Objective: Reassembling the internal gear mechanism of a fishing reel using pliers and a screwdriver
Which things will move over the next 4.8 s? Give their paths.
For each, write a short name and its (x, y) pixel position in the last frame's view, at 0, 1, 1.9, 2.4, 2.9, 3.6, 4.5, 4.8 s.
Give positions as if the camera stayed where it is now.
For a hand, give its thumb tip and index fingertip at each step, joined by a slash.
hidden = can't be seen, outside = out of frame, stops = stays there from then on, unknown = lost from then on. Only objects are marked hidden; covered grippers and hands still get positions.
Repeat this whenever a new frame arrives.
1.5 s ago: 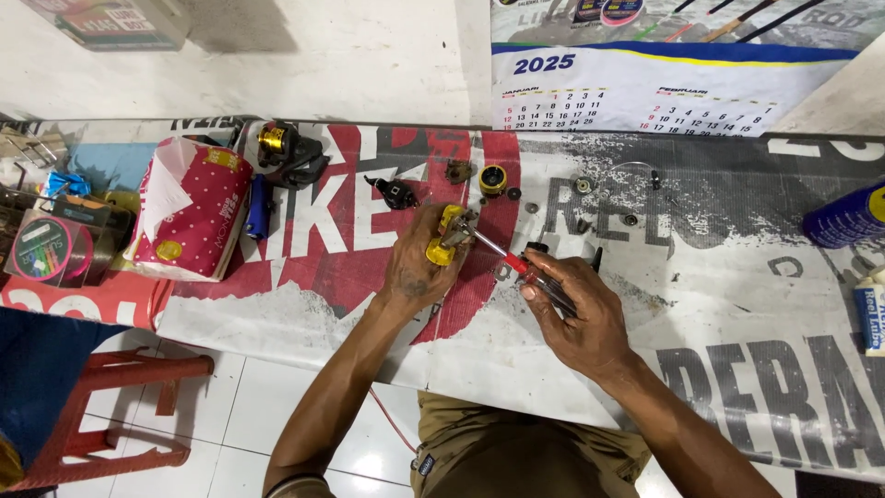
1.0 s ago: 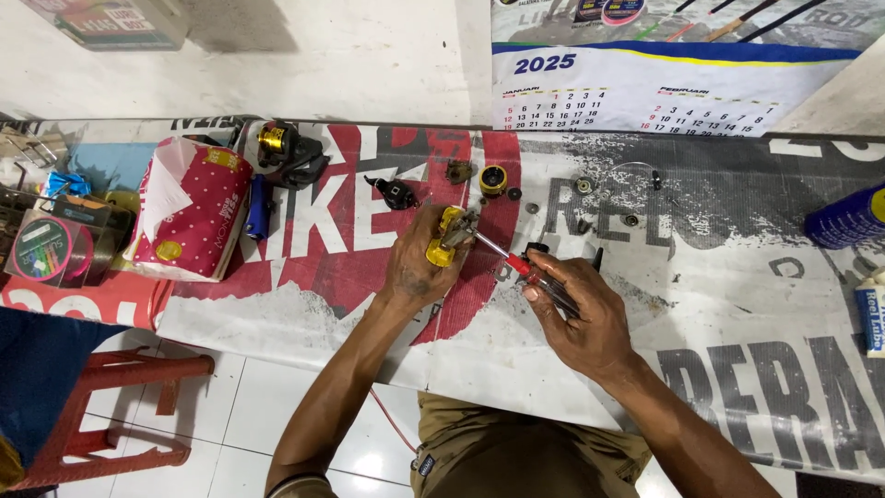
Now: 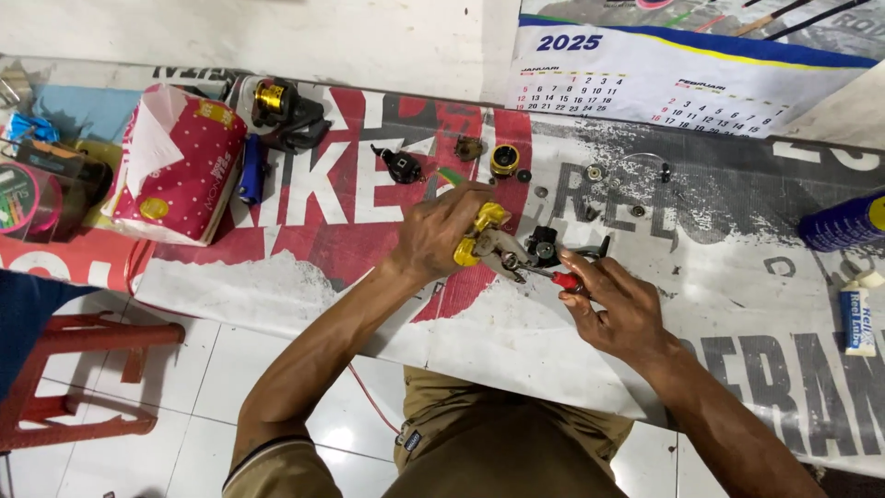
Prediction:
yellow and green handled pliers: (478, 235) (490, 229) (480, 216) (477, 215) (473, 212) (474, 209) (486, 211) (484, 201)
red and black screwdriver: (568, 281) (572, 274) (553, 264) (539, 269) (538, 270) (553, 240) (576, 237) (567, 245)
small metal ball bearing: (510, 260) (507, 248) (493, 211) (482, 212) (477, 215) (480, 212) (502, 204) (494, 205)
left hand: (503, 243)/(495, 201) (510, 261)/(509, 217) (499, 224)/(497, 203) (503, 210)/(500, 198) (503, 215)/(496, 198) (493, 213)/(494, 198) (502, 215)/(504, 196) (503, 211)/(502, 192)
right hand: (569, 295)/(563, 257) (566, 291)/(575, 249) (561, 258)/(581, 291) (554, 258)/(563, 301) (546, 252)/(574, 321) (556, 263)/(559, 218) (590, 246)/(599, 236) (577, 262)/(574, 259)

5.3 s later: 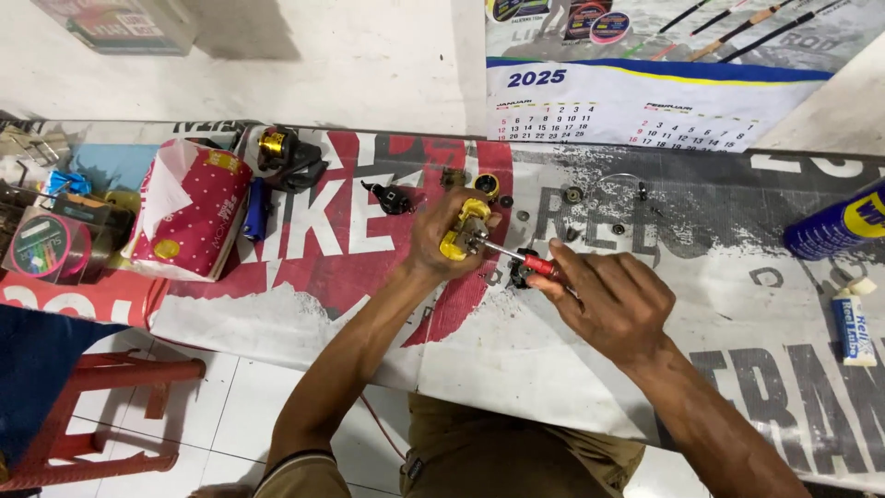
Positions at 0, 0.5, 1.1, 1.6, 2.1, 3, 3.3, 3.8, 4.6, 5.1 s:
yellow and green handled pliers: (465, 230) (480, 230) (471, 223) (451, 221) (448, 221) (463, 225) (482, 236) (496, 248) (492, 249) (496, 242)
red and black screwdriver: (541, 267) (546, 282) (546, 274) (523, 259) (526, 250) (553, 272) (572, 285) (591, 303) (599, 308) (596, 299)
small metal ball bearing: (476, 239) (499, 247) (505, 249) (477, 245) (479, 247) (519, 258) (538, 277) (552, 295) (547, 287) (547, 276)
left hand: (486, 238)/(479, 213) (505, 236)/(495, 212) (505, 243)/(482, 200) (486, 226)/(470, 189) (476, 227)/(461, 193) (476, 194)/(471, 191) (494, 205)/(490, 200) (514, 220)/(504, 215) (514, 221)/(499, 215) (516, 213)/(504, 210)
right hand: (537, 278)/(550, 246) (558, 277)/(557, 312) (556, 276)/(540, 288) (526, 265)/(521, 267) (520, 258)/(514, 250) (537, 265)/(532, 277) (541, 279)/(548, 298) (568, 311)/(562, 313) (551, 288)/(551, 287) (554, 279)/(553, 280)

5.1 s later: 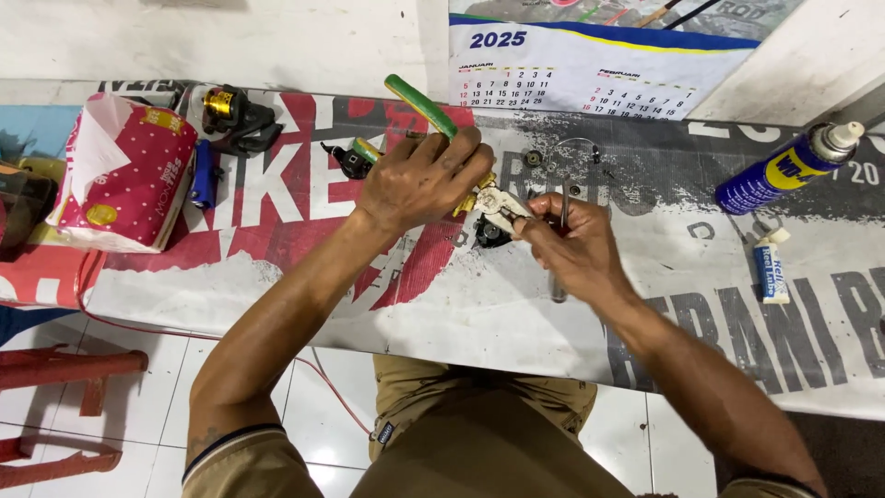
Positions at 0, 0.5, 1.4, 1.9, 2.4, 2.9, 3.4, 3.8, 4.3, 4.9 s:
yellow and green handled pliers: (469, 190) (461, 182) (453, 180) (442, 188) (441, 193) (439, 183) (432, 182) (425, 188) (423, 176) (423, 180)
red and black screwdriver: (561, 242) (547, 250) (566, 238) (536, 250) (519, 182) (518, 190) (526, 220) (521, 239) (526, 223) (517, 228)
small metal ball bearing: (517, 221) (514, 213) (505, 207) (454, 144) (450, 148) (451, 145) (466, 189) (464, 210) (468, 197) (462, 200)
left hand: (488, 159)/(476, 157) (475, 153)/(468, 145) (462, 151)/(460, 142) (474, 201)/(464, 202) (472, 202)/(474, 208) (472, 185)/(461, 187) (450, 192)/(441, 159) (451, 191)/(438, 156) (444, 175)/(430, 152) (446, 182)/(432, 153)
right hand: (523, 225)/(522, 227) (521, 226)/(520, 215) (553, 224)/(539, 201) (528, 267)/(528, 227) (541, 216)/(506, 183) (562, 204)/(518, 165) (545, 225)/(521, 207) (540, 241)/(521, 228) (537, 234)/(509, 211) (526, 235)/(492, 228)

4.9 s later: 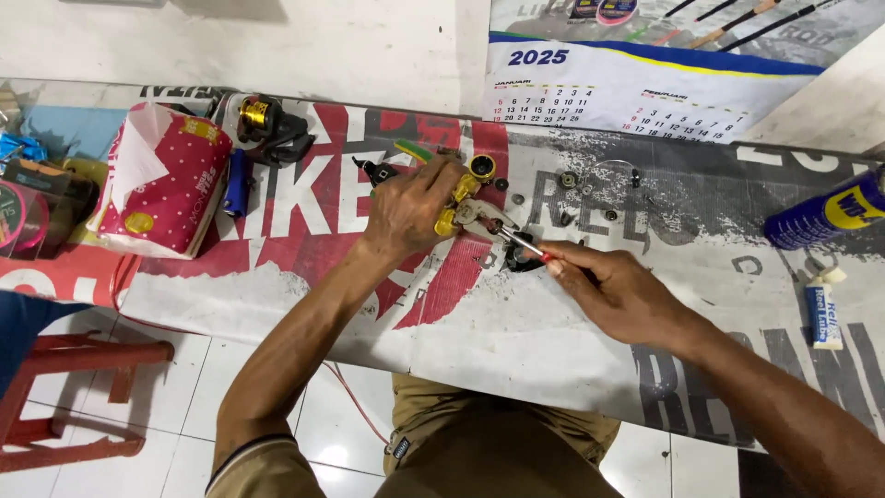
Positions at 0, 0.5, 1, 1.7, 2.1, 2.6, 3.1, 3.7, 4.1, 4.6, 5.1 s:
yellow and green handled pliers: (455, 203) (459, 204) (464, 200) (462, 194) (460, 198) (465, 194) (472, 188) (476, 196) (474, 201) (463, 208) (462, 202)
red and black screwdriver: (552, 259) (556, 259) (562, 243) (552, 256) (557, 244) (549, 266) (562, 236) (551, 237) (555, 233) (557, 234) (539, 234)
small metal ball bearing: (495, 225) (499, 226) (504, 222) (501, 217) (499, 218) (504, 216) (514, 201) (517, 200) (527, 201) (544, 179) (509, 185)
left hand: (479, 206)/(466, 176) (486, 208)/(468, 173) (491, 207)/(473, 171) (485, 206)/(472, 168) (487, 214)/(471, 170) (486, 204)/(473, 168) (476, 200)/(472, 168) (479, 206)/(475, 169) (461, 226)/(479, 170) (499, 203)/(499, 231) (485, 207)/(476, 185)
right hand: (561, 267)/(525, 256) (564, 268)/(541, 247) (571, 256)/(547, 229) (561, 262)/(537, 256) (563, 253)/(541, 227) (556, 259)/(534, 269) (565, 247)/(556, 232) (556, 245)/(538, 240) (558, 238)/(539, 236) (571, 230)/(555, 180) (548, 245)/(528, 196)

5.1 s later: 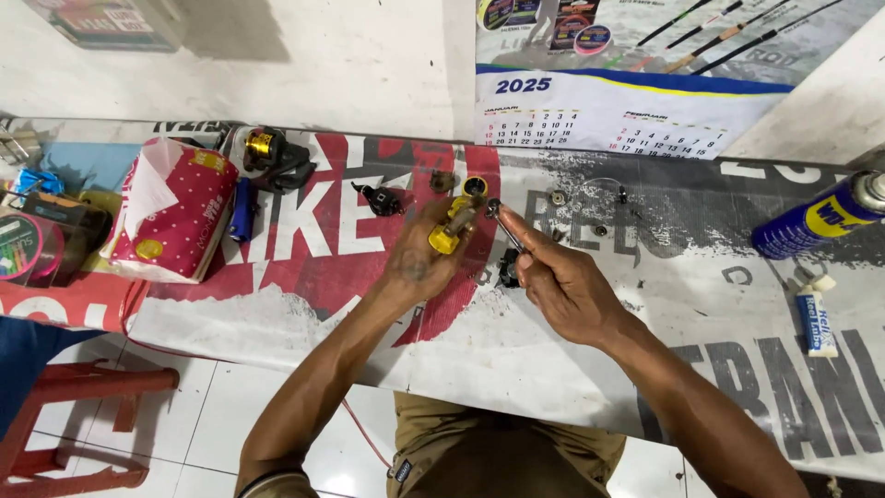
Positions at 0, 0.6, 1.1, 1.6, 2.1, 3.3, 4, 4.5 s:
yellow and green handled pliers: (452, 225) (454, 232) (457, 232) (459, 233) (458, 227) (450, 243) (468, 247) (451, 231)
red and black screwdriver: (524, 253) (532, 252) (541, 258) (548, 255) (525, 273) (524, 268) (539, 268) (545, 256)
small metal ball bearing: (494, 208) (484, 231) (490, 238) (496, 240) (492, 243) (491, 239) (502, 238) (507, 226)
left hand: (473, 230)/(465, 209) (457, 227)/(469, 182) (453, 242)/(468, 180) (453, 250)/(472, 179) (454, 244)/(462, 176) (493, 250)/(486, 246) (501, 247)/(497, 237) (482, 244)/(480, 243)
right hand: (533, 263)/(512, 217) (522, 268)/(498, 230) (537, 265)/(502, 246) (547, 262)/(507, 248) (527, 280)/(506, 244) (531, 275)/(507, 238) (527, 260)/(519, 268) (532, 254)/(517, 221)

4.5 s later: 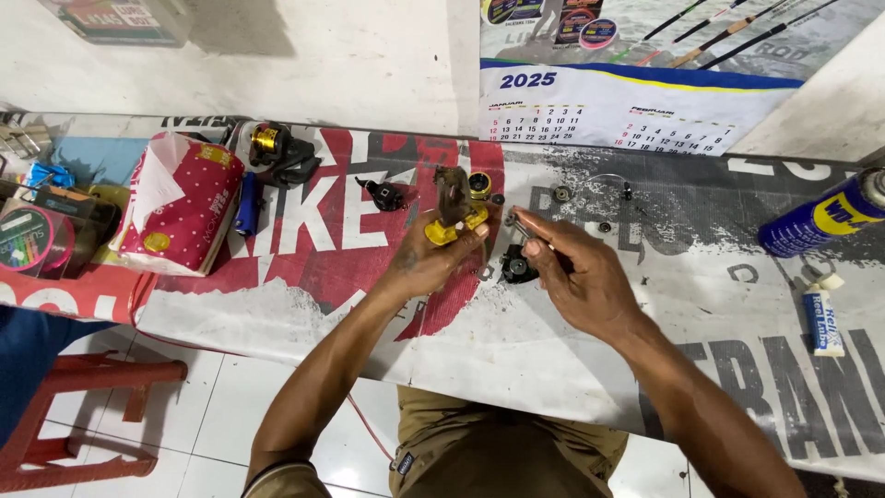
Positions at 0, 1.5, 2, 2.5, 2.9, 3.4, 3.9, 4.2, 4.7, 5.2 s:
yellow and green handled pliers: (455, 224) (457, 219) (462, 222) (463, 235) (467, 291) (465, 293) (466, 296) (461, 294) stops
red and black screwdriver: (548, 249) (534, 253) (534, 261) (534, 274) (537, 323) (539, 329) (538, 322) (531, 327) (539, 338) (527, 335)
small metal ball bearing: (510, 219) (496, 226) (504, 231) (507, 247) (501, 300) (498, 301) (498, 301) (491, 301) (493, 305) (482, 302)
left hand: (485, 237)/(484, 236) (458, 226)/(465, 187) (464, 237)/(467, 188) (480, 250)/(472, 202) (489, 306)/(479, 263) (485, 301)/(478, 263) (482, 312)/(482, 265) (479, 311)/(479, 270) stops
right hand: (535, 247)/(521, 214) (521, 243)/(511, 229) (522, 250)/(509, 237) (517, 261)/(506, 252) (516, 309)/(509, 314) (525, 331)/(514, 303) (543, 330)/(522, 305) (543, 330)/(516, 311) (538, 329)/(509, 337) (530, 328)/(503, 330)

